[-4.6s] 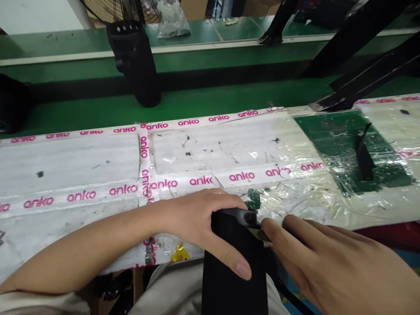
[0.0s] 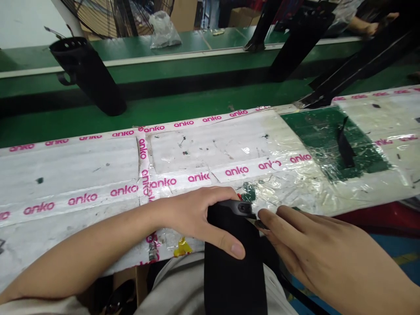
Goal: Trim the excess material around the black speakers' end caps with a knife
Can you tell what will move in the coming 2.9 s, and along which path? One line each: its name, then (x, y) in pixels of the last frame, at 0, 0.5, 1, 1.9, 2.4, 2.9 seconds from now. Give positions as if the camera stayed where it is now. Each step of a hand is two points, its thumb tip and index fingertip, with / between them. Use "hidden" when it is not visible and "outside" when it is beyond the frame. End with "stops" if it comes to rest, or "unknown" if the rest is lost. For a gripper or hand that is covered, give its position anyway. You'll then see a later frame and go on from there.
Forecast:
blue utility knife: (262, 226) (260, 225) (282, 222) (258, 230) (260, 225) (318, 235)
left hand: (248, 265)/(239, 221) (239, 270)/(239, 222) (241, 270)/(233, 221) (251, 275)/(234, 219) (251, 270)/(233, 220) (231, 273)/(231, 221)
right hand: (278, 227)/(258, 218) (278, 228)/(258, 220) (297, 228)/(271, 221) (297, 249)/(258, 230) (263, 226)/(256, 218) (289, 229)/(279, 220)

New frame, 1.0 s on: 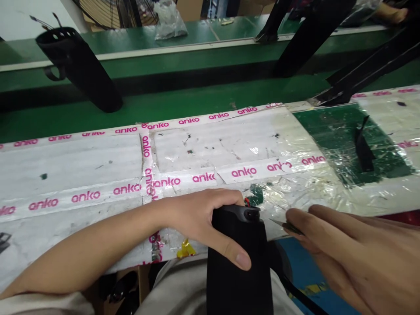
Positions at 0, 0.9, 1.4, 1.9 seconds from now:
blue utility knife: (292, 228) (265, 235) (267, 230) (332, 246)
left hand: (249, 281)/(239, 227) (260, 287)/(240, 224) (260, 282)/(239, 225) (237, 283)/(237, 226)
right hand: (308, 236)/(279, 227) (308, 258)/(265, 236) (271, 231)/(263, 222) (301, 237)/(288, 226)

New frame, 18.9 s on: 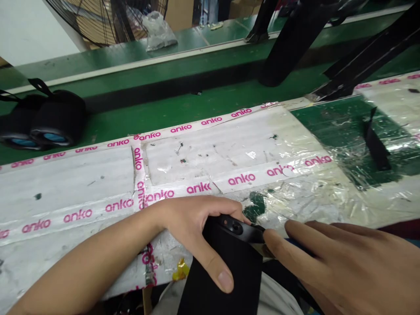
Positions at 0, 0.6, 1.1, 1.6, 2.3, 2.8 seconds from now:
black cylindrical speaker: (224, 272) (227, 279) (238, 283) (241, 285) (241, 292) (286, 314)
blue utility knife: (268, 249) (262, 245) (266, 253) (269, 260) (325, 247) hidden
left hand: (225, 314)/(240, 247) outside/(240, 249) outside/(238, 239) outside/(237, 238) outside/(236, 239) outside/(253, 249)
right hand: (283, 249)/(259, 230) (317, 273)/(279, 258) unknown

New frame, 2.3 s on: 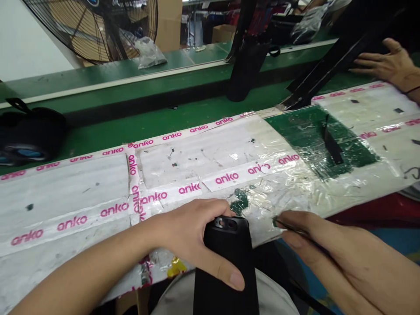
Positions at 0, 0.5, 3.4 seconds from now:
black cylindrical speaker: (226, 272) (260, 281) (257, 269)
blue utility knife: (294, 229) hidden (312, 265)
left hand: (245, 308)/(223, 230) (261, 311)/(235, 235) (266, 279)/(241, 205)

